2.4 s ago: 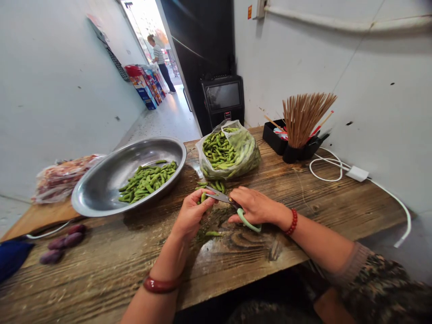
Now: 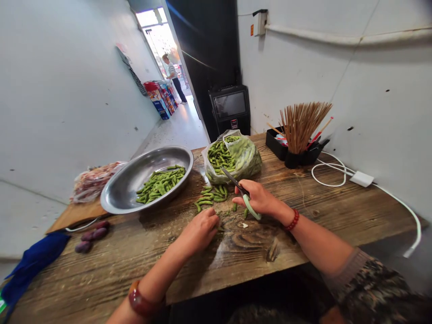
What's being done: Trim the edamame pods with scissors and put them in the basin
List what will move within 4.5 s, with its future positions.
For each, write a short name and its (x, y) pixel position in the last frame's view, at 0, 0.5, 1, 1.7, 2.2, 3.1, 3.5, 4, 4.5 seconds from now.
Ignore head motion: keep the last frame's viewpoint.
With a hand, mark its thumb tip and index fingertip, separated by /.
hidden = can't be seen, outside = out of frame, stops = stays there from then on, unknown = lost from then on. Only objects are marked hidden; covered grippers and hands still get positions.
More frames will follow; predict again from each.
scissors with pale green handle: (243, 193) (242, 189) (246, 185) (247, 180) (247, 180) (248, 178) stops
handful of edamame pods: hidden hidden hidden hidden (222, 149) (221, 161) (232, 193) (229, 203) (229, 203)
left hand: (215, 228)/(218, 230) (220, 202)/(219, 190) unknown
right hand: (234, 200)/(239, 195) (234, 197)/(239, 193) (239, 193)/(240, 188) (238, 189)/(241, 184) (238, 190)/(241, 184) (239, 187)/(243, 182) stops

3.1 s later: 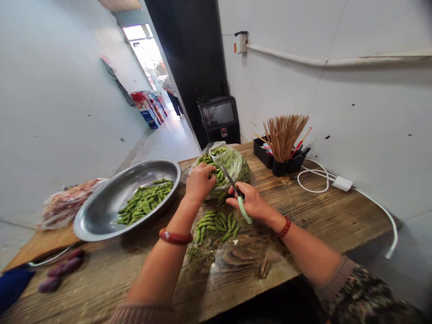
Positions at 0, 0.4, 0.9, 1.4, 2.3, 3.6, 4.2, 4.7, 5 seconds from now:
handful of edamame pods: (210, 175) (222, 208) (219, 219) (219, 219) (219, 219) (219, 219) hidden hidden hidden
left hand: (214, 176)/(217, 173) (224, 215)/(229, 214) (198, 177)/(198, 171) (202, 167)/(204, 162) (222, 180)/(223, 178) (216, 172)/(218, 169) (218, 205)/(221, 200) (192, 253)/(194, 233) (213, 234)/(219, 219)

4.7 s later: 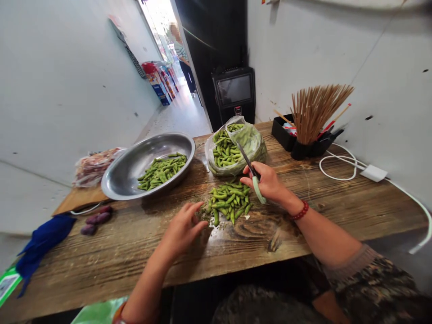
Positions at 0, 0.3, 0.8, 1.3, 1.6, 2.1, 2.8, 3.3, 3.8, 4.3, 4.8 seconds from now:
scissors with pale green handle: (252, 170) (250, 174) (249, 179) (242, 185) (243, 186) (240, 187) (236, 195) (237, 194) (237, 194) (237, 195) (240, 187)
green edamame pod: hidden hidden hidden hidden (213, 191) (216, 188) (212, 190) (215, 191) (215, 192) (216, 191) (209, 182)
left hand: (204, 221)/(206, 204) (224, 207)/(231, 194) (215, 184)/(217, 183) (223, 195)/(228, 194) (217, 187)/(217, 186) (219, 183)/(222, 180) (222, 189)/(219, 187) (224, 189)/(225, 188) (224, 190)/(225, 190) (225, 192)/(226, 193) (211, 183)/(210, 181)
right hand: (242, 180)/(246, 176) (240, 184)/(244, 179) (238, 187)/(243, 181) (233, 198)/(237, 190) (234, 196)/(236, 189) (233, 199)/(236, 190) (232, 210)/(235, 195) (232, 209)/(235, 193) (232, 211)/(236, 196) (234, 206)/(238, 198) (234, 200)/(240, 193)

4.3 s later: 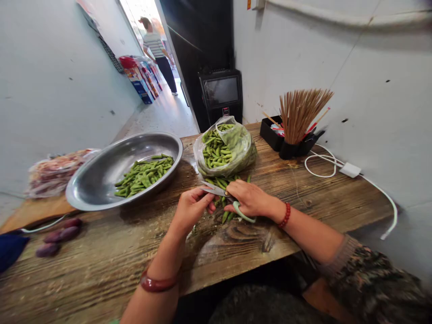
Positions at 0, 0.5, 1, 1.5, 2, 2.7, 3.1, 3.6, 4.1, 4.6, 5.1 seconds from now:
scissors with pale green handle: (229, 197) (232, 189) (230, 194) (234, 190) (230, 196) (231, 199) (235, 188) (232, 192) stops
green edamame pod: (207, 194) (200, 186) (205, 189) (209, 185) (207, 190) (208, 190) hidden hidden hidden hidden hidden
green edamame pod: hidden hidden hidden hidden hidden hidden hidden (208, 196) (205, 188) stops
left hand: (217, 195)/(218, 196) (202, 186)/(201, 184) (207, 189)/(203, 187) (211, 188)/(211, 187) (215, 191)/(216, 190) (216, 194)/(214, 196) (205, 195)/(209, 197) (208, 200)/(212, 197) (210, 191)/(209, 186) (212, 191)/(212, 191) (212, 191)/(215, 190)
right hand: (226, 210)/(231, 200) (226, 203)/(232, 195) (224, 211)/(229, 197) (225, 207)/(230, 194) (225, 217)/(229, 200) (225, 212)/(232, 205) (229, 200)/(234, 195) (227, 206)/(233, 198) (227, 207)/(231, 200) stops

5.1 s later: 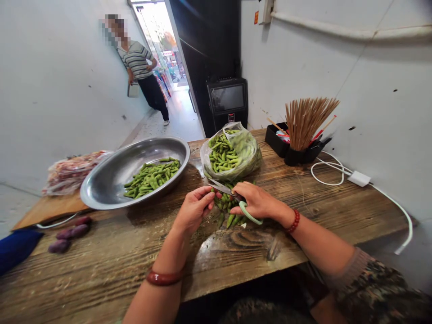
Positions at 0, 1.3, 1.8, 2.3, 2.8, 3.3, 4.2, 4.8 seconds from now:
green edamame pod: (215, 191) (211, 193) (214, 189) (211, 193) (210, 195) (209, 197) (197, 199) hidden
left hand: (218, 194)/(220, 193) (219, 195)/(219, 193) (215, 192)/(214, 189) (219, 194)/(219, 192) (220, 196)/(222, 193) (220, 197)/(223, 197) (201, 185)/(199, 191) (204, 207)/(205, 208)

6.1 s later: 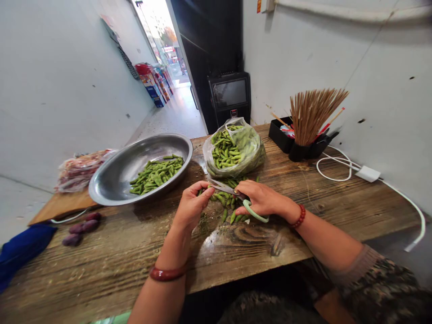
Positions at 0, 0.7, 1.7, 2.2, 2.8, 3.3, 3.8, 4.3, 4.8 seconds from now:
green edamame pod: (205, 190) (212, 194) (212, 191) (215, 187) (211, 191) (211, 191) hidden hidden hidden
left hand: (215, 189)/(214, 189) (227, 196)/(225, 196) (219, 192)/(215, 193) (218, 188)/(218, 190) (220, 193)/(220, 190) (220, 194)/(220, 193) (221, 193)/(218, 195) (220, 196)/(218, 194) (219, 189)/(218, 188)
right hand: (236, 215)/(239, 200) (234, 219)/(238, 202) (234, 208)/(242, 202) (234, 212)/(240, 199) (234, 218)/(239, 201) (234, 213)/(240, 204) (235, 204)/(241, 197) (234, 205)/(240, 196) (235, 214)/(241, 199)

